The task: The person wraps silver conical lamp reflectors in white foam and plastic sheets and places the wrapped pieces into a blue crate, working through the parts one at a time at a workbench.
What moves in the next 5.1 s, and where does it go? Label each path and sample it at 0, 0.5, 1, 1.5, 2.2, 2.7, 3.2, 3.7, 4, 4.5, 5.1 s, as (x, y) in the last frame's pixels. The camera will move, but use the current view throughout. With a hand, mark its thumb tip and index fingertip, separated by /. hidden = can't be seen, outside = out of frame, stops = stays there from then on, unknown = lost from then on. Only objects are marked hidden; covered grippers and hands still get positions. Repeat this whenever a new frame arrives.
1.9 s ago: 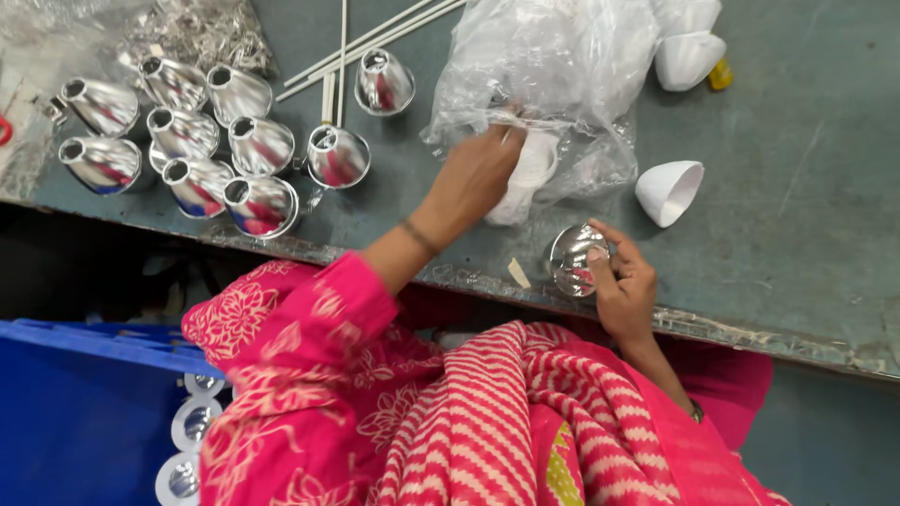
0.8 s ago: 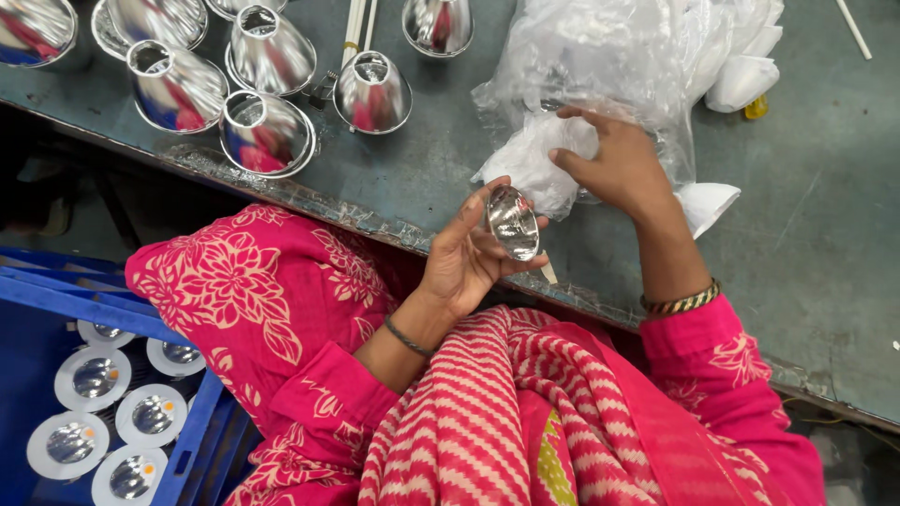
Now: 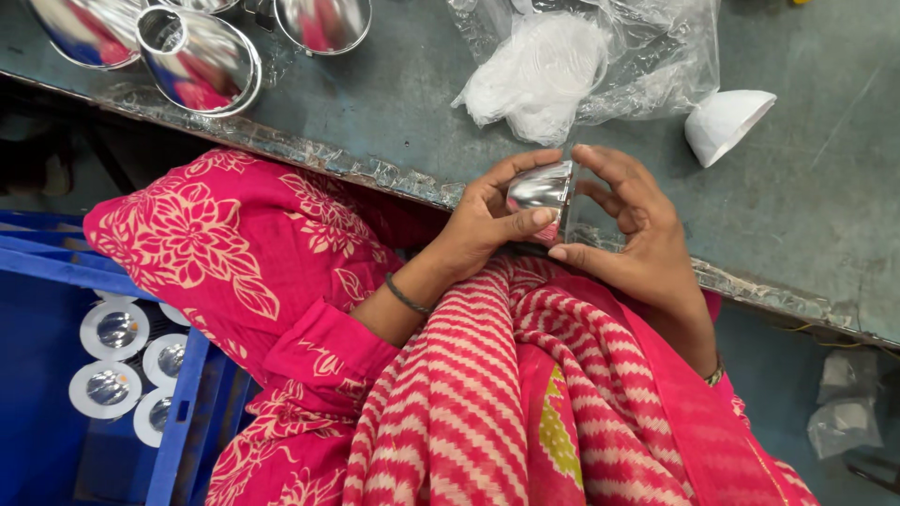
silver conical reflector: (541, 201) (540, 203) (539, 208) (566, 200) (589, 202) (596, 225) (587, 210) (631, 247) (637, 247) (603, 219) (564, 187)
clear round lens: (568, 201) (567, 206) (565, 209) (587, 205) (592, 203) (601, 220) (588, 199) hidden hidden hidden (570, 186)
left hand: (546, 213)/(555, 154) (545, 219)/(556, 159) (543, 223)/(553, 164) (565, 220)/(573, 158) (588, 215)/(584, 162) (583, 240)/(596, 202) (552, 207)/(554, 172) (630, 251)/(634, 216) (631, 250)/(629, 231) (642, 238)/(643, 230) (556, 213)/(595, 140)
right hand: (557, 254)/(580, 155) (550, 258)/(572, 160) (544, 263)/(568, 164) (557, 263)/(595, 160) (611, 210)/(618, 145) (610, 232)/(605, 202) (616, 226)/(620, 172) (645, 256)/(635, 220) (643, 258)/(631, 232) (660, 241)/(645, 222) (620, 173)/(612, 118)

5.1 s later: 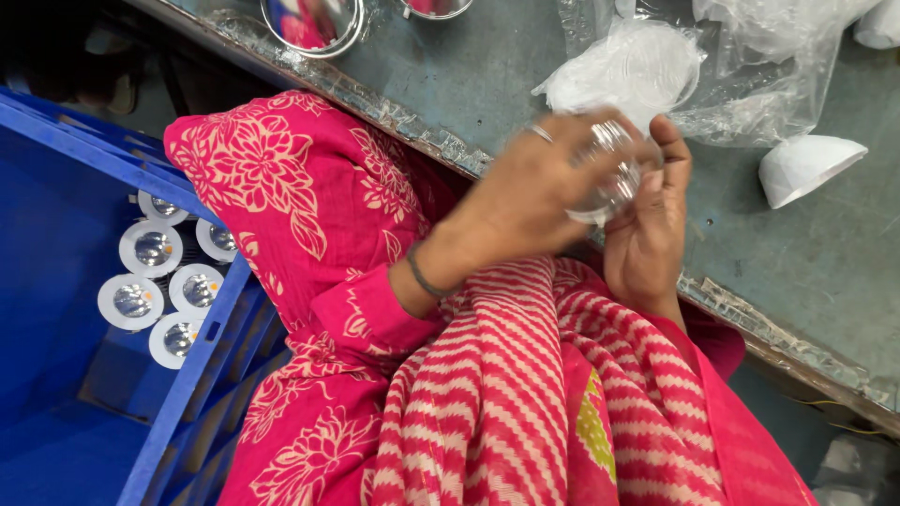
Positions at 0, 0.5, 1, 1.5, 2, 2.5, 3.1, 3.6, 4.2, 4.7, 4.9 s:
silver conical reflector: (607, 171) (466, 81) (488, 81) stops
silver conical reflector: (807, 167) (807, 167) (760, 194) (625, 203) (604, 214) (562, 143) (596, 201) (600, 266) (683, 237) (710, 242) (712, 239)
white wrapping sheet: (807, 167) (807, 167) (760, 194) (626, 200) (604, 214) (553, 187) (597, 233) (643, 237) (619, 219) (706, 31) outside
clear plastic bag of wrappers: (731, 56) (731, 56) (731, 56) (731, 56) (731, 56) (731, 56) (731, 56) (731, 56) (731, 56) (757, 22) (763, 13)
clear round lens: (613, 171) (466, 81) (488, 81) stops
left hand: (592, 203)/(646, 135) (486, 122)/(495, 37) (632, 244)/(635, 161) (616, 228)/(627, 182) (609, 254)/(620, 195) (538, 132)/(551, 106) (582, 166)/(603, 164) (600, 211)/(619, 225) (614, 139)/(597, 158) unknown
right hand: (662, 173)/(666, 123) (807, 199)/outside (699, 229)/(797, 176) (594, 237)/(608, 221) (578, 249)/(577, 220) (572, 255)/(565, 244) (610, 239)/(633, 210) (604, 228)/(612, 204) (675, 235)/(686, 190) (705, 233)/(714, 202) (710, 228)/(719, 197)

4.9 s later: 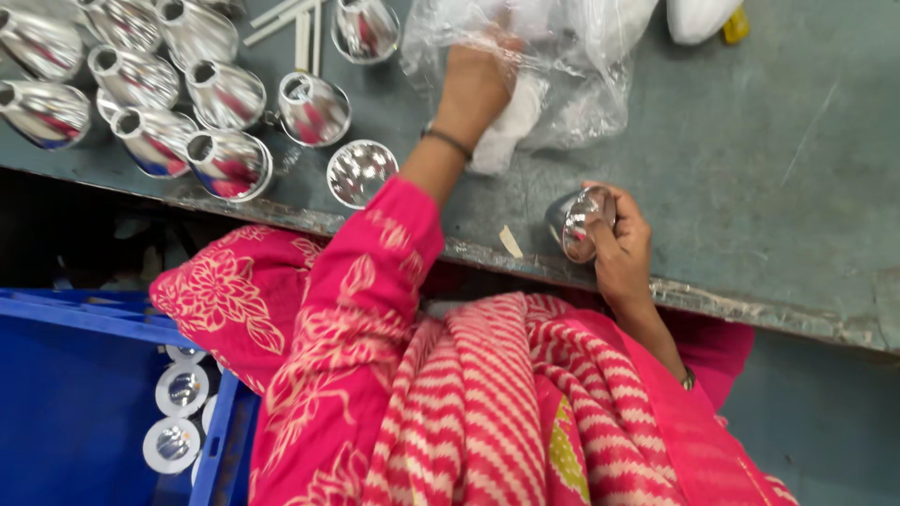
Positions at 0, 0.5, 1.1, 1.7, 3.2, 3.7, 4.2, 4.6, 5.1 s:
silver conical reflector: (582, 224) (493, 221) (496, 173) (500, 167) (460, 161) (497, 198) (502, 202) stops
clear plastic bag of wrappers: (541, 53) (532, 6) outside outside (500, 70) stops
clear round lens: hidden hidden hidden hidden (527, 147) (547, 201) (524, 197) (524, 203) (527, 206)
left hand: (522, 46)/(521, 46) (456, 173)/(502, 154) (473, 125)/(482, 107) (479, 118)/(493, 98) (427, 148)/(447, 123) (496, 195)/(508, 146) (503, 205)/(516, 159) (505, 207)/(521, 165) (506, 210)/(523, 167)
right hand: (592, 215)/(589, 188) (536, 159)/(530, 147) outside (497, 14)/(506, 6) (519, 187)/(519, 112) (543, 251)/(552, 159) (512, 251)/(529, 158) (513, 256)/(528, 164) (513, 258)/(526, 166)

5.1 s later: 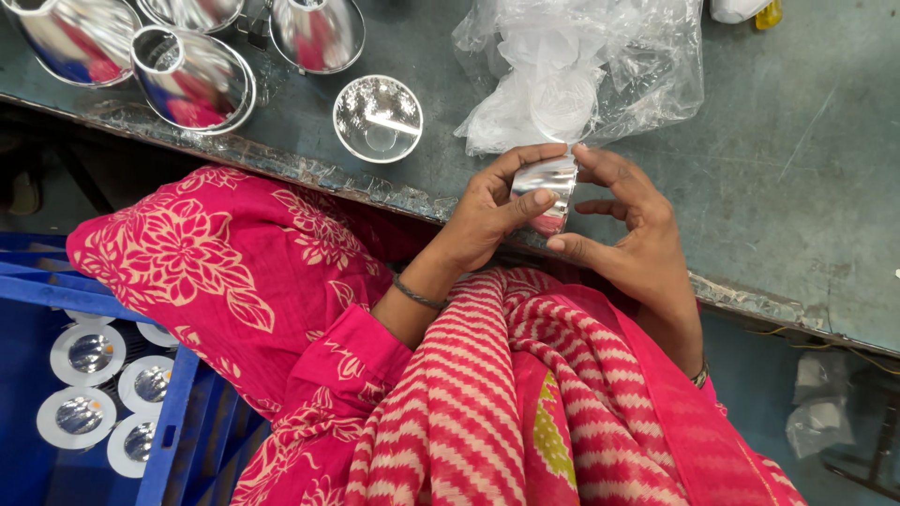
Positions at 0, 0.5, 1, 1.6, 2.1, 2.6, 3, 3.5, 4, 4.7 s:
silver conical reflector: (544, 193) (555, 193) (553, 229) (534, 208) (542, 240) (550, 227) (510, 196) (404, 73) (450, 78) (388, 84)
clear round lens: (570, 194) (572, 194) (571, 223) (548, 198) (555, 233) (557, 225) (492, 198) (459, 152) (419, 99) hidden
left hand: (549, 195)/(562, 150) (561, 229)/(564, 155) (565, 242)/(572, 198) (543, 231)/(516, 200) (567, 251)/(559, 230) (541, 221)/(533, 193) (451, 170)/(479, 150) (470, 140)/(502, 134) (469, 142)/(511, 139) (483, 149)/(509, 133)
right hand: (551, 245)/(576, 152) (544, 241)/(572, 173) (597, 231)/(586, 201) (597, 215)/(569, 180) (596, 239)/(576, 227) (603, 218)/(572, 190) (556, 207)/(553, 163) (426, 94)/(374, 58) (466, 58)/(449, 29) (406, 95)/(360, 73)

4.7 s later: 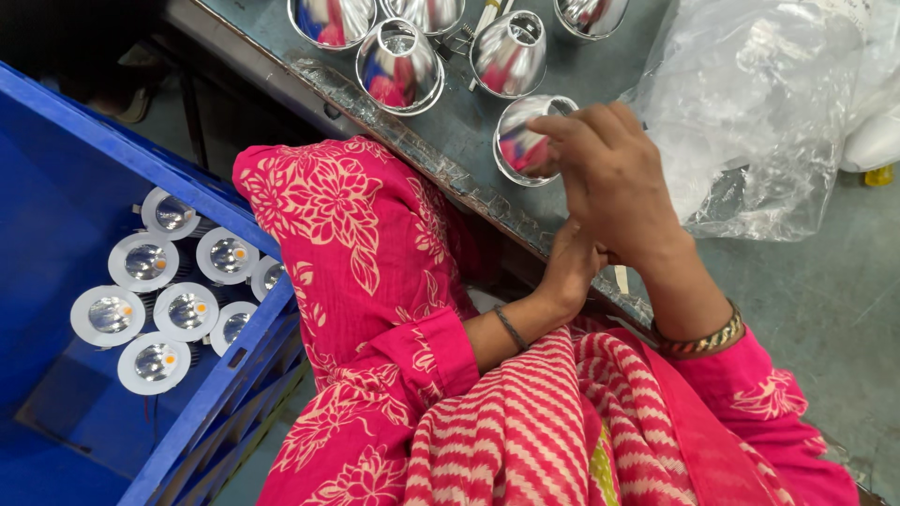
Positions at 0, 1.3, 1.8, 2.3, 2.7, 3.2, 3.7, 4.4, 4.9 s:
silver conical reflector: (534, 135) (519, 153) stops
silver conical reflector: hidden hidden hidden hidden outside (811, 345) (615, 327) (601, 275) (612, 294)
white wrapping sheet: hidden hidden hidden hidden outside (811, 345) (615, 327) (606, 290) (618, 300)
stack of white wrapped reflectors: (875, 129) (875, 129) (864, 189) (857, 229) (856, 256) stops
left hand: (592, 215)/(615, 208) (579, 224)/(602, 231) (613, 239)/(621, 238) (617, 247)/(624, 247) (618, 256)/(622, 253) (648, 356)/(664, 295) (641, 374)/(681, 316) (600, 249)/(598, 226) (602, 265)/(632, 250)

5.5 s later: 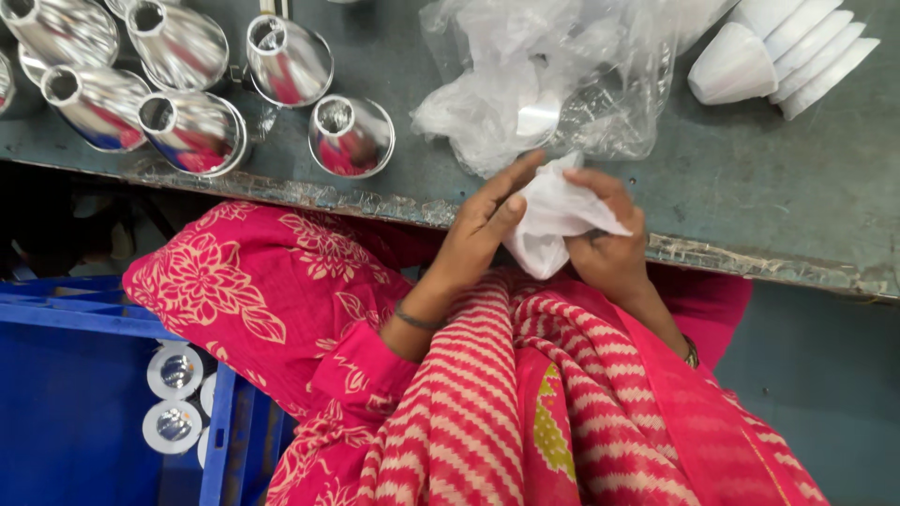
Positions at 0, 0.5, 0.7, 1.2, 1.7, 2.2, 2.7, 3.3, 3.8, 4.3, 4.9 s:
silver conical reflector: (551, 218) (560, 237) (588, 207) (579, 165) (591, 158) (511, 169) (488, 127) (494, 130) (512, 146) (530, 163) (530, 164)
white wrapping sheet: (555, 215) (532, 214) (475, 114) outside hidden hidden hidden hidden hidden hidden hidden
clear plastic bag of wrappers: (560, 59) (560, 59) (560, 59) (652, 14) outside outside stops
clear round lens: hidden hidden hidden hidden hidden hidden hidden (538, 45) (569, 142) (551, 159) (552, 160)
left hand: (523, 200)/(536, 157) (486, 194)/(495, 189) (420, 144)/(427, 138) outside (608, 33)/(611, 20) (468, 136)/(507, 107) (452, 125)/(464, 96) (463, 136)/(470, 97) (512, 144)/(511, 109) (530, 157)/(531, 126) (530, 156)/(535, 128)
right hand: (560, 213)/(574, 174) (569, 217)/(573, 167) (599, 176)/(611, 159) (594, 134)/(597, 119) (607, 125)/(618, 111) (554, 110)/(546, 82) (527, 85)/(509, 9) (535, 89)/outside (569, 198)/(574, 103) (547, 213)/(549, 120) (548, 214)/(550, 120)

